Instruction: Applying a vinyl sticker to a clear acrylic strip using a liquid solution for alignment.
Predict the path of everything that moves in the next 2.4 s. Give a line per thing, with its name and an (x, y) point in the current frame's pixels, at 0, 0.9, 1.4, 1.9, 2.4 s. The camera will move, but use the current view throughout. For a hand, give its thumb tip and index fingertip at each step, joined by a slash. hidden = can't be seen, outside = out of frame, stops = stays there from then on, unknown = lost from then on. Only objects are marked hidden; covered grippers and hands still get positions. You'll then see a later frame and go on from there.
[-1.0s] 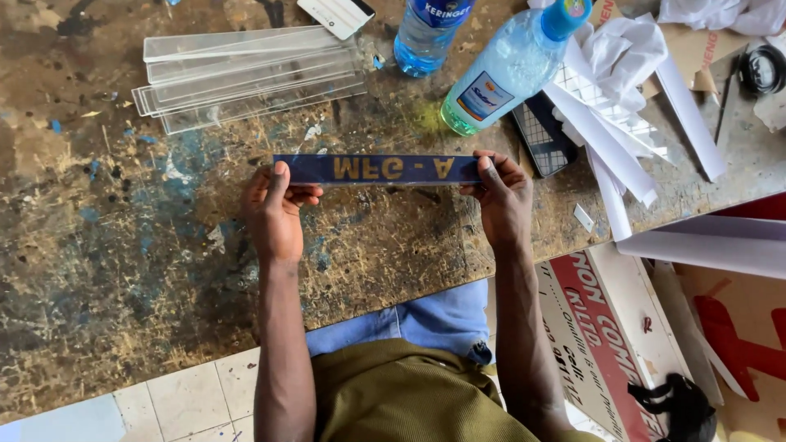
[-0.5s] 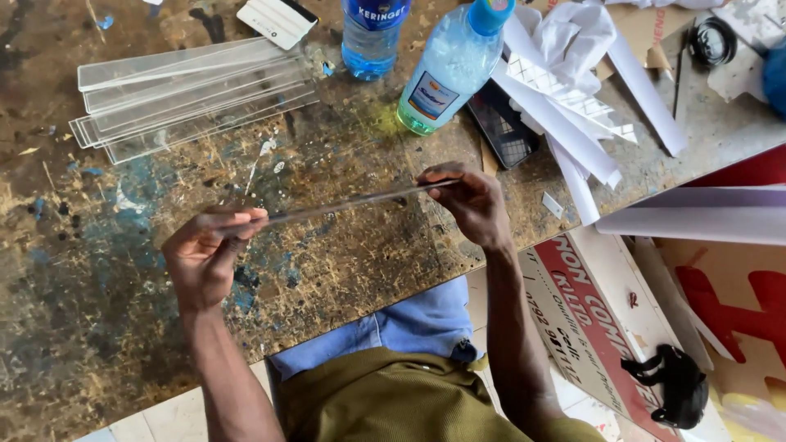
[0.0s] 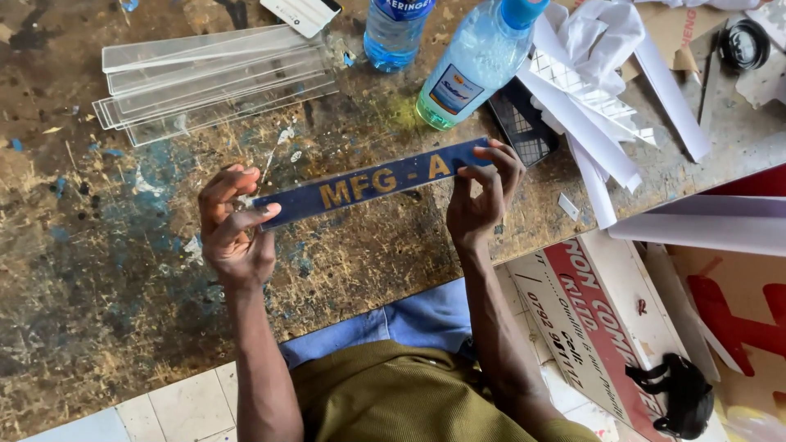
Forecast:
blue strip with MFG - A lettering: (372, 183) (366, 182) (325, 200) (265, 192) (295, 180)
white squeegee card with black edge: (301, 10) (301, 10) (301, 10) (301, 10) (321, 38)
left hand: (273, 199)/(278, 208) (273, 200)/(272, 204) (230, 212)/(230, 212) (170, 225)/(179, 235) (208, 224)/(217, 234)
right hand: (463, 158)/(461, 173) (455, 157)/(455, 173) (406, 186)/(417, 159) (284, 36)/outside (331, 68)/(323, 62)

